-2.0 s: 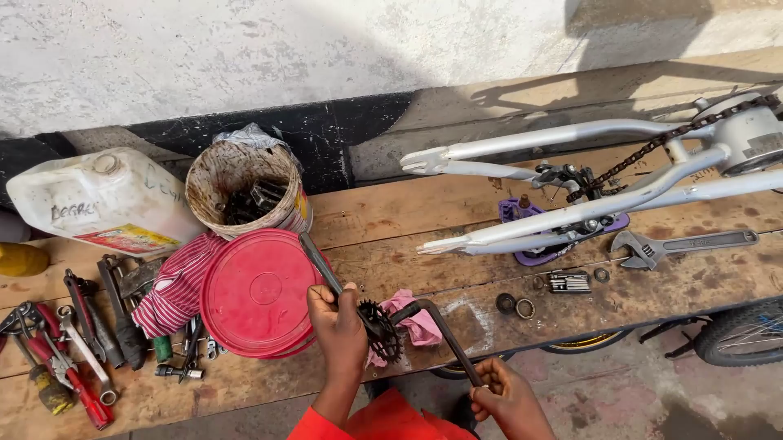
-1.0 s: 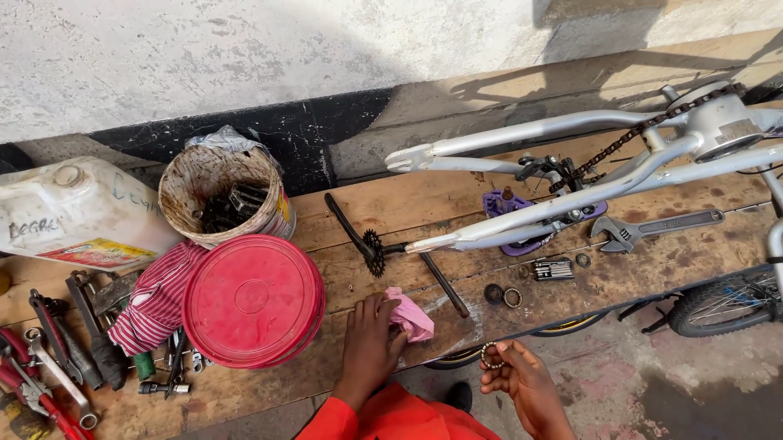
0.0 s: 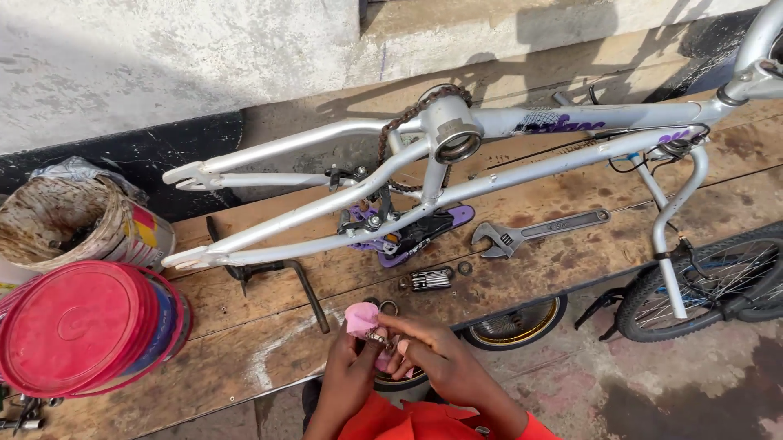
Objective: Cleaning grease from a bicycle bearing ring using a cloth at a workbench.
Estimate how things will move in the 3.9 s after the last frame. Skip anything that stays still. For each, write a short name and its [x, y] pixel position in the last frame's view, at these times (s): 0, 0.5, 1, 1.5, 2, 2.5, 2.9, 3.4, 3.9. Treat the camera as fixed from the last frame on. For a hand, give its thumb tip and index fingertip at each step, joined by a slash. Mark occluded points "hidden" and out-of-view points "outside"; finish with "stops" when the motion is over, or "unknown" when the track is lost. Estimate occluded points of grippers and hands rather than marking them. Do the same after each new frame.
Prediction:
pink cloth: [367, 328] [426, 306] [381, 295] [392, 311] [397, 318] [396, 299] [433, 299] [399, 315] [408, 303]
metal ball bearing ring: [380, 339] [378, 301] [380, 304] [383, 308] [389, 308] [394, 309] [399, 310] [399, 327] [397, 297]
left hand: [380, 328]/[385, 331] [374, 299]/[387, 287] [379, 317]/[392, 320] [377, 312]/[376, 325] [379, 323]/[380, 335] [386, 326]/[384, 321] [391, 315]/[391, 316] [393, 307]/[386, 324] [399, 305]/[408, 309]
right hand: [401, 342]/[374, 317] [445, 297]/[463, 322] [389, 323]/[389, 307] [393, 311]/[398, 299] [389, 308]/[389, 312] [399, 306]/[400, 301] [453, 277]/[452, 275] [409, 312]/[397, 308] [410, 306]/[405, 301]

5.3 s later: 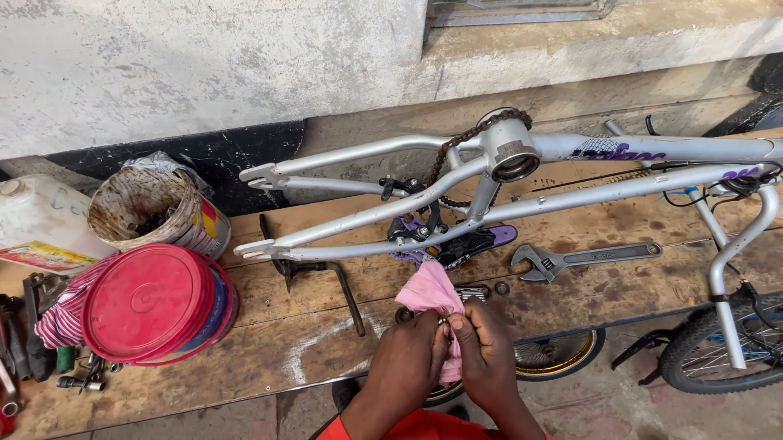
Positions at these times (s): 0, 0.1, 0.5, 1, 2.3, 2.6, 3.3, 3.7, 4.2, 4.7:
pink cloth: [438, 306] [436, 308] [455, 337] [456, 333] [454, 339] [460, 340] [474, 331] [461, 344] [463, 325] [475, 327]
metal ball bearing ring: [444, 323] [450, 324] [451, 334] [458, 340] [399, 308] [406, 312] [407, 301] [430, 304] hidden hidden
left hand: [448, 329]/[438, 337] [453, 334]/[443, 339] [450, 331]/[440, 332] [445, 332]/[424, 353] [422, 319]/[396, 318] [431, 327]/[405, 324] [434, 338]/[413, 311] [443, 338]/[433, 312] [454, 336]/[454, 316] [461, 340]/[466, 317]
right hand: [456, 315]/[462, 341] [464, 307]/[464, 339] [468, 332]/[448, 313] [485, 316]/[467, 321] [489, 315]/[488, 322] [522, 310]/[521, 291] [508, 332]/[472, 327] [462, 329]/[462, 327] [476, 325]/[462, 299] [468, 318]/[467, 305]

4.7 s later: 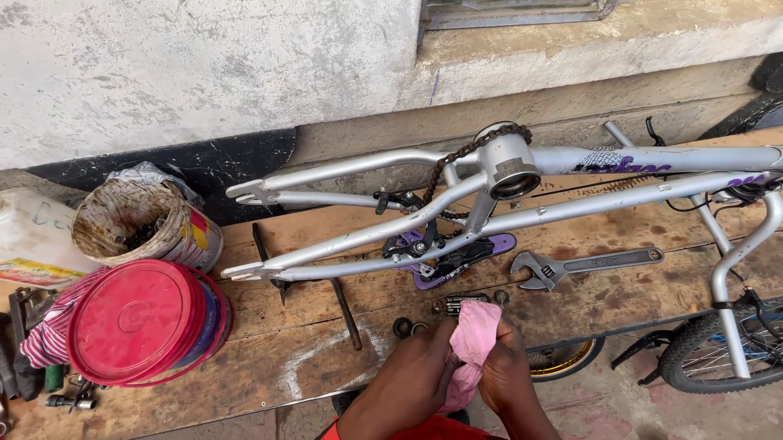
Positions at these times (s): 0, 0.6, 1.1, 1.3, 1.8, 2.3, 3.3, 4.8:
pink cloth: [472, 345] [483, 348] [500, 358] [539, 367] [500, 366] [477, 371] [399, 352] [452, 361]
metal ball bearing ring: hidden [442, 343] [437, 350] [435, 352] [390, 315] [408, 327] [358, 311] [440, 344]
left hand: [457, 360]/[462, 336] [441, 341]/[442, 316] [442, 345]/[450, 352] [441, 344]/[450, 352] [388, 312]/[395, 310] [406, 325]/[417, 318] [359, 309]/[367, 292] [443, 355]/[447, 314]
right hand: [465, 333]/[464, 319] [482, 342]/[471, 324] [543, 360]/[513, 318] [566, 350]/[501, 350] [554, 425]/[532, 395] [508, 404]/[498, 400] [461, 427]/[481, 428] [451, 347]/[450, 344]

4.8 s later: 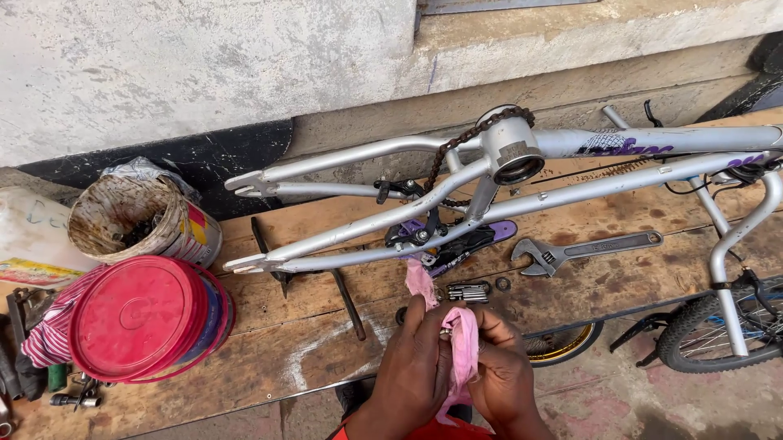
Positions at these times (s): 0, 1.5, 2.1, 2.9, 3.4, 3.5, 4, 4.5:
pink cloth: [459, 348] [464, 350] [467, 355] [451, 340] [479, 351] [482, 347] [466, 376] [458, 366]
metal ball bearing ring: [447, 331] [481, 323] [471, 328] [462, 335] [457, 339] stops
left hand: [450, 342]/[453, 301] [412, 328]/[415, 295] [457, 348]/[460, 317] [438, 336]/[443, 357] [437, 339]/[445, 352] [442, 340]/[439, 363] [459, 361]/[458, 364] [443, 338]/[453, 369]
right hand: [457, 334]/[456, 331] [501, 324]/[490, 296] [490, 342]/[479, 329] [457, 339]/[458, 354] [504, 341]/[497, 308] [513, 341]/[497, 311] [468, 337]/[453, 344] [484, 330]/[465, 333]

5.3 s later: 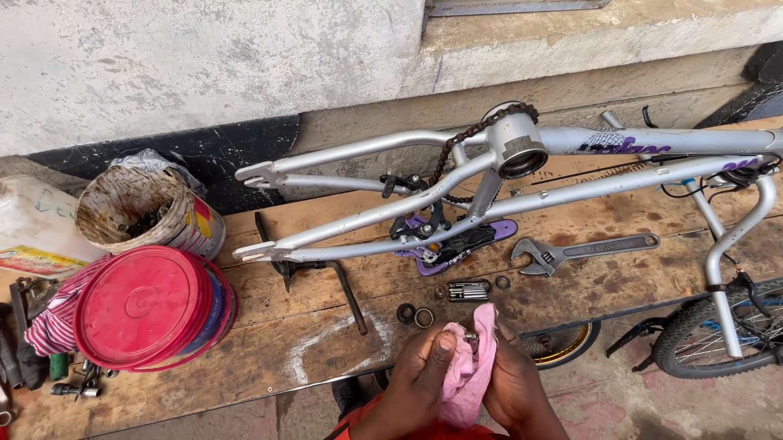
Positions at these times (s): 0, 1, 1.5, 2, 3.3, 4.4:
left hand: [452, 336]/[458, 354] [464, 362]/[469, 361] [449, 341]/[445, 367] [444, 337]/[440, 364] [464, 346]/[463, 362] [462, 362]/[449, 375]
right hand: [476, 326]/[467, 320] [476, 324]/[470, 343] [470, 352]/[445, 332] [477, 369]/[466, 345] [483, 322]/[466, 352] [471, 328]/[479, 354]

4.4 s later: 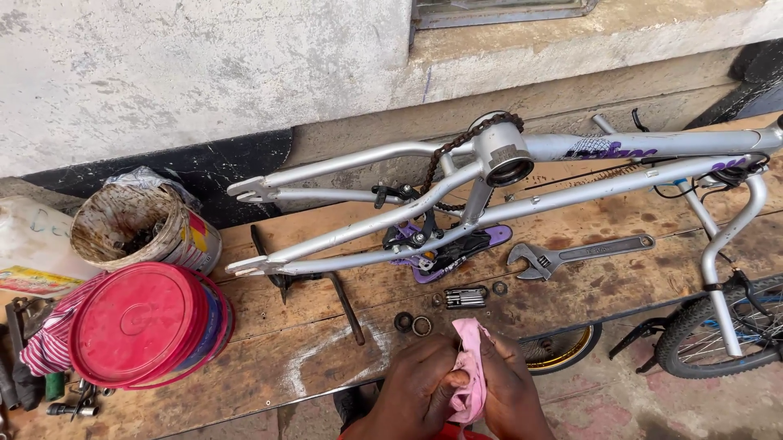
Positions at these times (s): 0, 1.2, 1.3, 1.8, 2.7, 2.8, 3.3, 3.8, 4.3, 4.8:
pink cloth: [469, 369] [467, 380] [464, 386] [480, 373] [448, 360] [444, 363] [458, 390] [461, 384] [457, 379] [458, 389]
metal ball bearing ring: hidden [456, 364] [454, 367] [451, 358] [437, 337] [437, 340] [452, 365] [455, 372] [447, 363] [450, 374]
left hand: [461, 371]/[448, 384] [439, 367]/[447, 375] [439, 372]/[436, 381] [428, 356]/[434, 321] [410, 332]/[437, 332] [412, 338]/[443, 327] [443, 379]/[436, 385] [445, 381]/[445, 374] [435, 373]/[448, 348] [443, 391]/[442, 376]
right hand: [470, 335]/[479, 362] [480, 356]/[468, 336] [475, 354]/[464, 351] [500, 329]/[496, 306] [488, 374]/[469, 324] [472, 379]/[457, 328] [466, 358]/[460, 368] [473, 325]/[465, 332] [462, 365]/[458, 350] [460, 353]/[455, 349]

